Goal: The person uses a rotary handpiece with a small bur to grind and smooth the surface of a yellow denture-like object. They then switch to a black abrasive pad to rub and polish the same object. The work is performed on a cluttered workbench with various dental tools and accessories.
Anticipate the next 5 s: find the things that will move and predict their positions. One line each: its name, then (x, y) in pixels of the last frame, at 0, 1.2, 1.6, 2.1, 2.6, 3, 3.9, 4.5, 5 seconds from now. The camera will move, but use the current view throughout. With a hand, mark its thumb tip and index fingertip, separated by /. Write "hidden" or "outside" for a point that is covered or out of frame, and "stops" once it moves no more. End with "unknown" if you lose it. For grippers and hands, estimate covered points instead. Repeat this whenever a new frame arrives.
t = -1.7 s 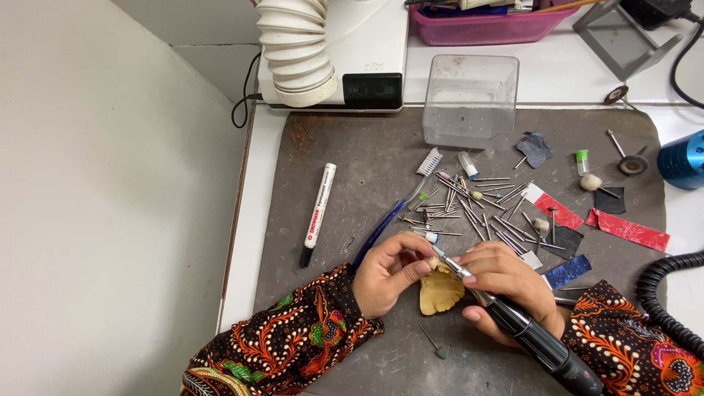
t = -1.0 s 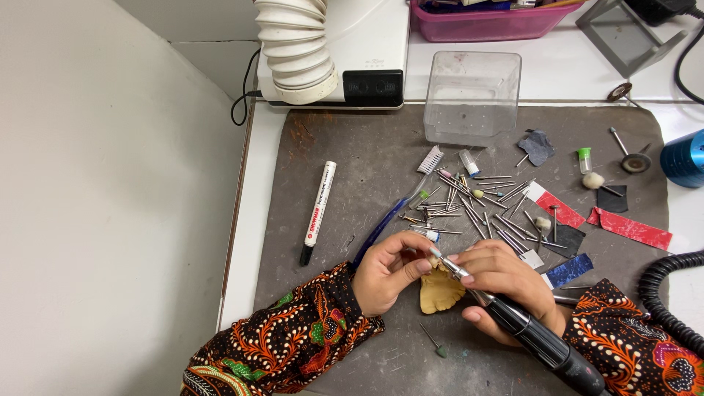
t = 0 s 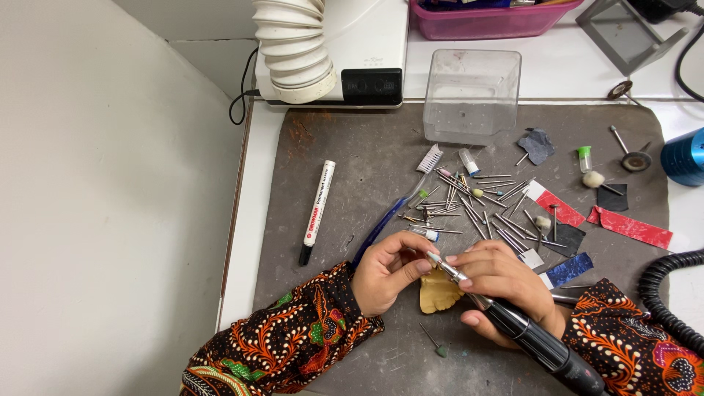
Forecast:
black rotary handpiece: (528, 334) (528, 335) (529, 332) (527, 326) (526, 335) (526, 334) (542, 293) (542, 296) (530, 302)
right hand: (463, 315)/(466, 284) (461, 318)/(465, 285) (462, 315)/(466, 282) (465, 307)/(469, 274) (461, 316)/(465, 284) (462, 314)/(466, 282) (486, 263)/(488, 234) (485, 266)/(486, 237) (471, 269)/(471, 252)

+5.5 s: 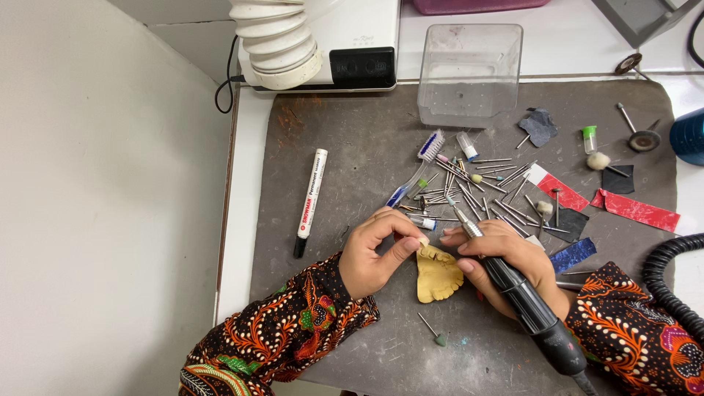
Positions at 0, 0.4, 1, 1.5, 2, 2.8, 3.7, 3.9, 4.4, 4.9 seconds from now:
black rotary handpiece: (521, 297) (514, 295) (511, 298) (511, 295) (504, 298) (482, 304) (491, 301) (490, 301) (489, 303) (497, 305)
small ivory dental bridge: (424, 241) (424, 255) (435, 267) (434, 268) (436, 277) (427, 245) (428, 244) (428, 245) (429, 244) (425, 239)
left hand: (419, 243)/(419, 239) (424, 259)/(418, 249) (433, 268)/(425, 257) (432, 272)/(425, 260) (435, 279)/(427, 270) (428, 248)/(419, 237) (426, 248)/(419, 237) (427, 249)/(420, 238) (427, 250)/(420, 237) (425, 248)/(420, 230)
right hand: (461, 264)/(464, 251) (459, 260)/(461, 251) (457, 260)/(455, 252) (456, 255)/(453, 247) (453, 264)/(451, 254) (435, 281)/(443, 255) (449, 275)/(447, 258) (449, 276)/(447, 259) (449, 278)/(447, 264) (453, 276)/(452, 267)

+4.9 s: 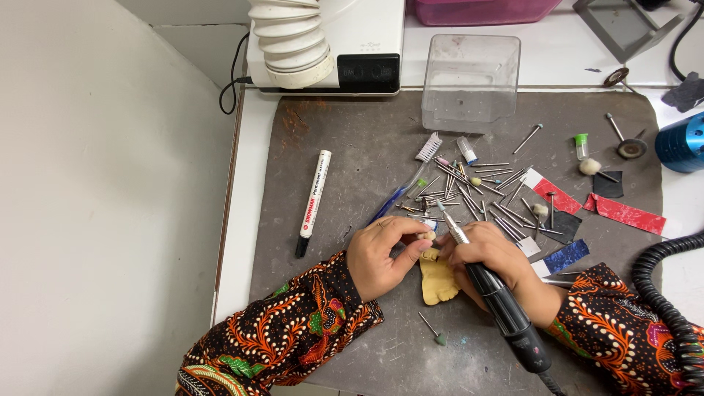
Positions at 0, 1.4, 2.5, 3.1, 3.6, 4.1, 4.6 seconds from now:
black rotary handpiece: (497, 298) (524, 272) (531, 304) (500, 386) (560, 244) (546, 248) (532, 257)
green-tipped bur: (432, 329) (432, 329) (432, 329) (433, 328) (464, 263) (456, 240) (450, 238)
left hand: (428, 244)/(423, 227) (435, 265)/(436, 252) (433, 258)/(434, 245) (434, 252)/(432, 240) (441, 265)/(439, 244) (438, 260)/(433, 246) (435, 262)/(434, 241)
right hand: (454, 272)/(454, 261) (474, 236)/(475, 224) (471, 273)/(478, 264) (466, 385)/(449, 377) (510, 227)/(498, 222) (478, 235)/(493, 208) (474, 229)/(487, 210)

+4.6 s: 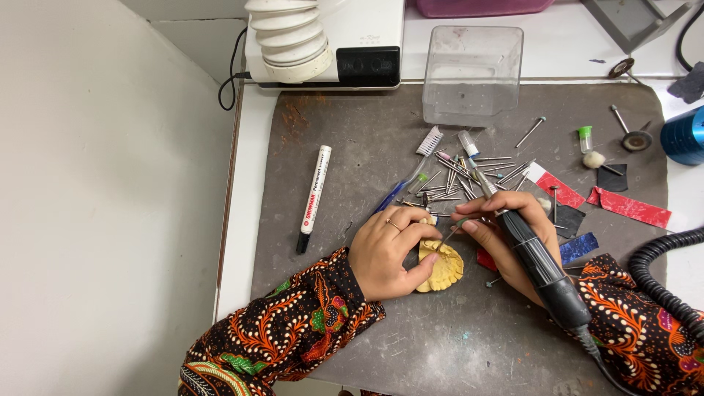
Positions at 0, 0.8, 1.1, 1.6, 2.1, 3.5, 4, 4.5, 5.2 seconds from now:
black rotary handpiece: (532, 253) (534, 255) (536, 258) (491, 275) (463, 323) stops
small ivory dental bridge: (427, 222) (427, 222) (426, 219) (419, 212) (380, 197) (407, 211) (409, 215) (427, 240) (428, 242)
dark gray-black abrasive pad: (689, 84) (689, 84) (689, 84) (689, 84) (689, 84) (441, 220) (438, 229) (434, 204) (438, 197)
left hand: (435, 259)/(433, 237) (429, 260)/(433, 238) (433, 258)/(432, 233) (431, 254)/(432, 221) (387, 225)/(397, 202) (405, 230)/(419, 215) (414, 236)/(423, 221) (421, 259)/(424, 251) (424, 258)/(426, 243)
right hand: (473, 226)/(487, 206) (476, 225)/(490, 205) (485, 223)/(499, 205) (470, 259)/(461, 244) (451, 291)/(425, 285) (476, 226)/(454, 231) (456, 242)/(446, 241) (440, 269)/(435, 212) (443, 259)/(439, 210)

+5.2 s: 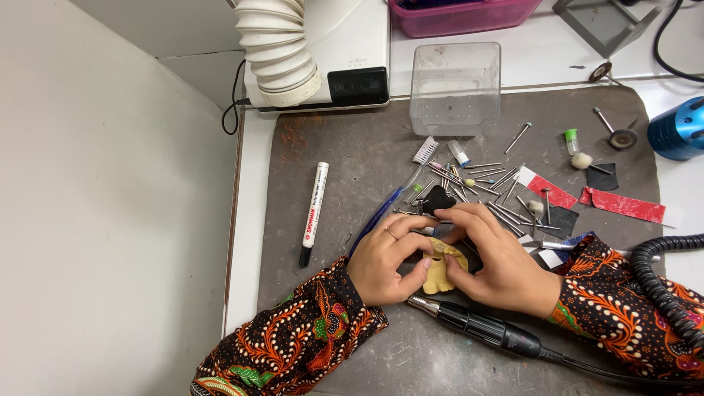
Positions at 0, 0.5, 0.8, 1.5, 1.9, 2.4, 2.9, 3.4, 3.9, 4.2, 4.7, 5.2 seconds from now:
yellow dental cast: (443, 267) (433, 251) (442, 248) (447, 255) (447, 262) (445, 260) (447, 260) (437, 267) (437, 277) (440, 285) stops
small ivory dental bridge: (430, 244) (426, 256) (427, 260) (431, 250) (431, 248) (429, 245) (433, 247) (430, 276) (432, 286) (436, 303) stops
dark gray-black abrasive pad: (438, 200) (446, 230) (450, 198) (443, 206) (436, 213) (437, 209) (440, 212) (455, 245) (457, 264) (453, 282) stops
left hand: (428, 260)/(428, 246) (432, 264)/(427, 233) (434, 265)/(437, 230) (432, 260)/(431, 246) (434, 262)/(430, 247) (434, 254)/(427, 241) (434, 258)/(433, 238) (439, 282)/(429, 248) (441, 286)/(432, 257) (447, 301)/(431, 268) (446, 306)/(431, 271) (449, 310)/(434, 271)
right hand: (447, 261)/(439, 213) (453, 262)/(449, 243) (455, 259)/(454, 214) (453, 258)/(448, 214) (449, 262)/(440, 222) (447, 257)/(439, 214) (449, 259)/(444, 220) (457, 271)/(461, 262) (463, 288)/(460, 277) (465, 300)/(461, 294) (464, 303)/(467, 297) (465, 303)/(468, 297)

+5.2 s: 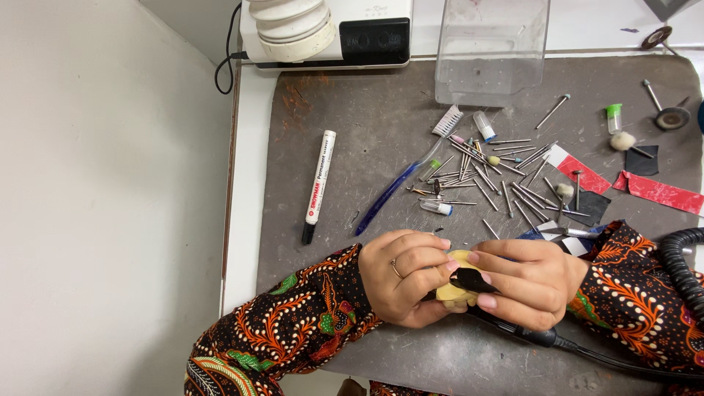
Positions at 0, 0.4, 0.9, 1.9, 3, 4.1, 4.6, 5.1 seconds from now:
yellow dental cast: (459, 282) (461, 279) (460, 277) (471, 268) (464, 266) (482, 299) (480, 303) (477, 306)
small ivory dental bridge: (454, 306) (458, 304) (456, 299) (451, 274) (447, 243) (453, 264) (455, 266) (454, 287)
dark gray-black abrasive pad: (472, 279) (475, 280) (474, 276) hidden (457, 207) (454, 235) (457, 235) (473, 254)
left hand: (467, 306)/(454, 266) (461, 301)/(455, 265) (464, 303)/(456, 262) (468, 304)/(457, 256) (449, 250)/(449, 229) (451, 281)/(455, 260) (455, 283)/(455, 258) (455, 296)/(457, 273)
right hand: (481, 296)/(488, 293) (485, 295)/(489, 291) (490, 294)/(487, 287) (468, 272)/(479, 251) (469, 257)/(466, 211) (489, 271)/(466, 236) (491, 274)/(473, 238) (492, 300)/(496, 259)

